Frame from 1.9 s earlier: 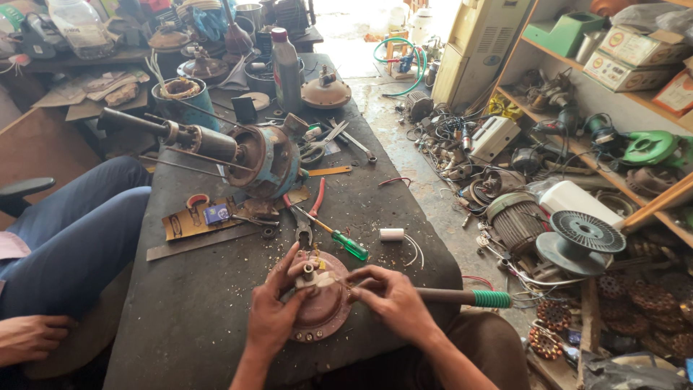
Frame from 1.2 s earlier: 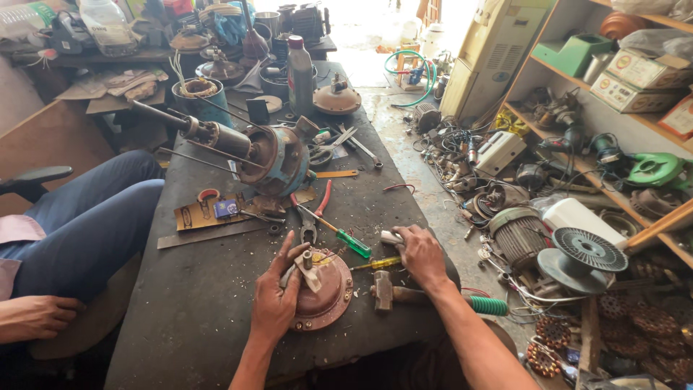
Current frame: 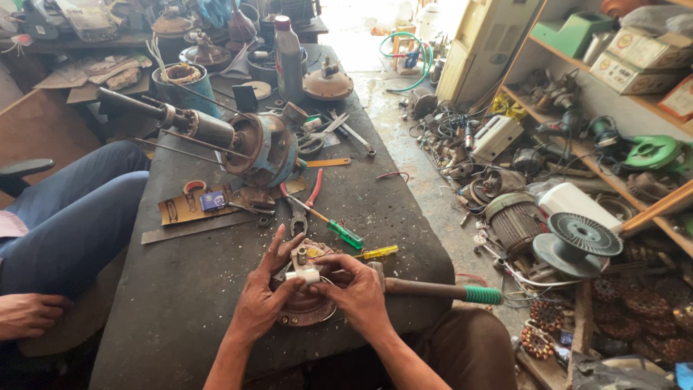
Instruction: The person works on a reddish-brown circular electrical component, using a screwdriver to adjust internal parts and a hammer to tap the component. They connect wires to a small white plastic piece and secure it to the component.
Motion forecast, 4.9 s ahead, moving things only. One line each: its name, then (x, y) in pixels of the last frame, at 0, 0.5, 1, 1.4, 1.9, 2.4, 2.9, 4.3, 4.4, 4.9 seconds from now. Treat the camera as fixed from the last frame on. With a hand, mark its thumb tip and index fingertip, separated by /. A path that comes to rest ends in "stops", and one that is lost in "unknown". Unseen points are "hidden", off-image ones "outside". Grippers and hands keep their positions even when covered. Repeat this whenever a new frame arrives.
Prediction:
reddish-brown round fan motor housing: (306, 287) (304, 289) (303, 289) (303, 286) (291, 287) stops
white cylindrical capacitor with wires: (303, 276) (304, 280) (300, 281) (295, 278) (287, 274) hidden hidden (290, 282) (293, 283) (289, 278)
left hand: (304, 278)/(280, 224) (310, 292)/(288, 224) (299, 287)/(296, 222) (289, 282)/(300, 219) (296, 279)/(291, 224) (329, 291)/(308, 239) (307, 279)/(277, 237) (309, 274)/(284, 232) (311, 275)/(284, 231) (311, 311)/(279, 268)
right hand: (312, 286)/(314, 262) (319, 291)/(315, 265) (342, 298)/(340, 278) (340, 297)/(339, 276) (345, 294)/(345, 283) (339, 282)/(342, 272) (322, 279)/(319, 267) (317, 281)/(311, 264) (318, 275)/(314, 261) (326, 269)/(324, 258)

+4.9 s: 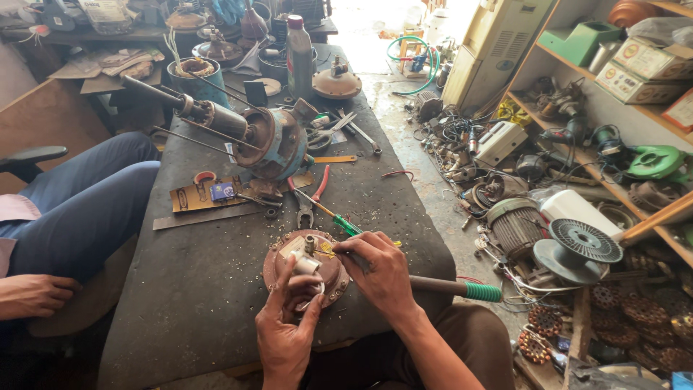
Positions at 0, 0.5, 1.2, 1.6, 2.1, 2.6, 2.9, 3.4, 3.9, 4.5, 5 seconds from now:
left hand: (323, 297)/(293, 254) (333, 275)/(295, 224) (327, 279)/(325, 229) (327, 285)/(328, 233) (331, 289)/(329, 240) (329, 283)/(310, 243) stops
right hand: (339, 257)/(337, 246) (336, 267)/(337, 258) (344, 285)/(334, 275) (338, 282)/(337, 271) (338, 286)/(348, 277) (338, 281)/(342, 273) (337, 279)/(339, 277) (343, 275)/(337, 280) (332, 280)/(337, 270) (343, 286)/(340, 283) (339, 283)/(343, 279)

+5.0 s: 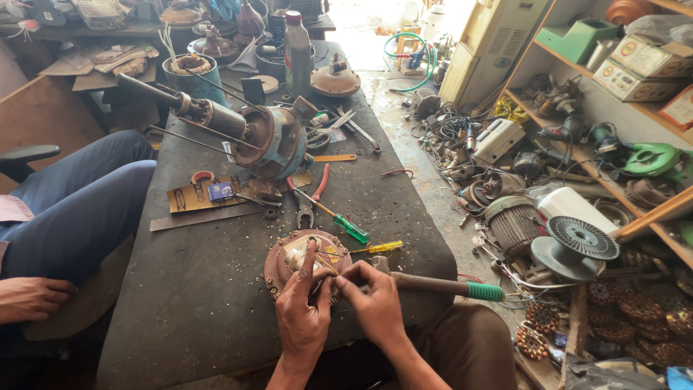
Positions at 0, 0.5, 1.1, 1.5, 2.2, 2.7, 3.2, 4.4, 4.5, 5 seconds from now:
left hand: (331, 280)/(312, 241) (332, 279)/(312, 240) (333, 278)/(314, 238) (335, 277)/(315, 238) (334, 276)/(316, 237) (320, 299)/(303, 253) (320, 303)/(312, 257) (331, 271)/(301, 235) (327, 267)/(297, 234) (322, 269)/(292, 236)
right hand: (341, 280)/(346, 276) (340, 282)/(348, 273) (344, 283)/(352, 271) (350, 268)/(340, 279) (343, 274)/(342, 277) (348, 261)/(352, 236) (342, 242)/(342, 234) (342, 264)/(343, 254) (344, 267)/(344, 257) (340, 274)/(340, 267)

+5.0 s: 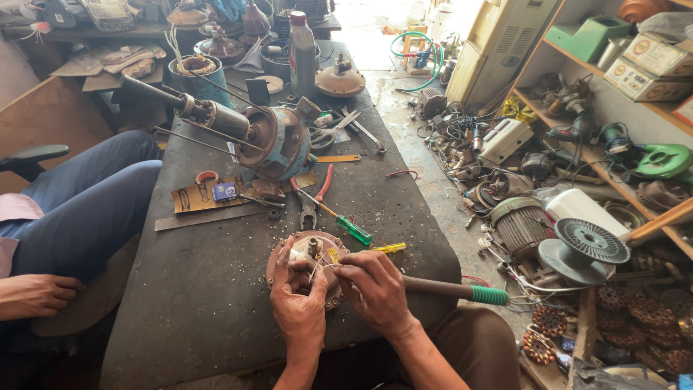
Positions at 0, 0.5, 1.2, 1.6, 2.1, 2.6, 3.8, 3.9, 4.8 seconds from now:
left hand: (322, 271)/(292, 238) (323, 276)/(296, 242) (331, 279)/(301, 244) (335, 276)/(305, 242) stops
right hand: (340, 277)/(340, 269) (343, 266)/(343, 259) (341, 269)/(344, 249) (348, 268)/(354, 253) (362, 265)/(359, 257) (347, 271)/(353, 270) (346, 274)/(355, 265) (345, 269)/(353, 263) (343, 274)/(352, 272)

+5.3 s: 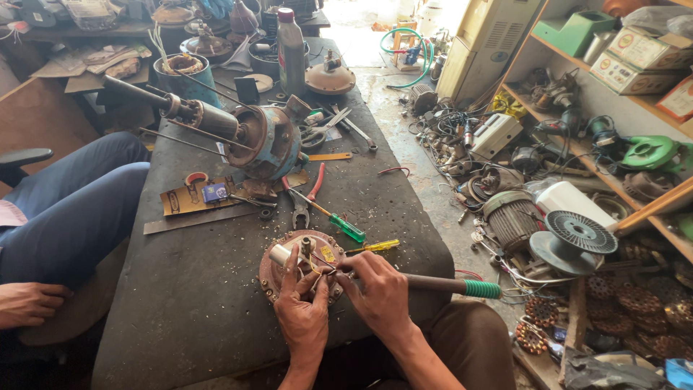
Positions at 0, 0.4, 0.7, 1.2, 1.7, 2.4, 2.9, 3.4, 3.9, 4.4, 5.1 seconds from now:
white cylindrical capacitor with wires: (280, 256) (279, 257) (278, 256) (279, 259) (287, 261) (280, 257) (283, 238) stops
left hand: (328, 277)/(296, 244) (326, 282)/(293, 248) (316, 282)/(289, 249) (320, 290)/(292, 251) (334, 301)/(308, 255) (319, 301)/(260, 270) (259, 272)/(239, 234) (243, 263)/(224, 234) (312, 277)/(293, 245) (305, 262)/(271, 230) (308, 262)/(273, 230)
right hand: (336, 277)/(342, 267) (337, 275)/(344, 271) (346, 273)/(346, 258) (341, 269)/(336, 264) (337, 265)/(339, 255) (333, 257)/(336, 250) (329, 263)/(332, 254) (319, 276)/(322, 266) (317, 272)/(317, 263) (313, 261)/(315, 239) (311, 260)/(310, 231)

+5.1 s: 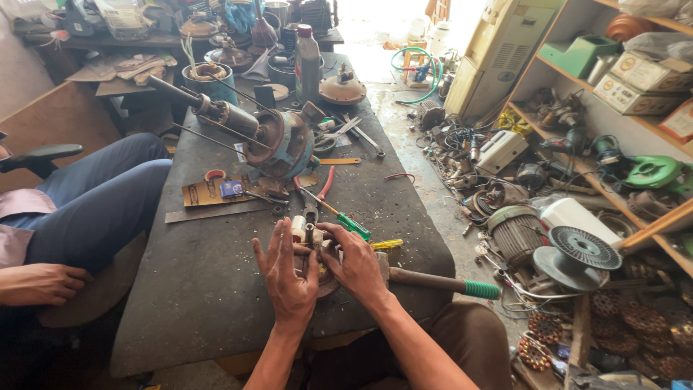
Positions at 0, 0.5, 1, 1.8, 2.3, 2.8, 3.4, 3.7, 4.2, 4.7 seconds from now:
reddish-brown round fan motor housing: (309, 265) (306, 263) (322, 277) (325, 307) (322, 305) (323, 302) (320, 297) (322, 296) (330, 286) (332, 292)
white cylindrical capacitor with wires: (298, 229) (294, 226) (308, 234) (315, 251) (310, 249) (308, 252) (302, 258) (305, 255) (313, 253) (311, 253)
left hand: (316, 253)/(285, 220) (310, 252)/(282, 224) (318, 257)/(299, 219) (325, 272)/(314, 224) (326, 266)/(308, 212) (324, 261)/(318, 209) (323, 265)/(326, 219) (324, 262)/(320, 217) (331, 258)/(336, 217) (334, 263)/(334, 218)
right hand: (319, 251)/(319, 224) (327, 293)/(319, 249) (321, 309)/(329, 257) (320, 347)/(333, 283) (320, 346)/(331, 283) (320, 342)/(331, 279) (321, 335)/(333, 274) (325, 337)/(338, 276) (336, 321)/(348, 268) (339, 326)/(353, 273)

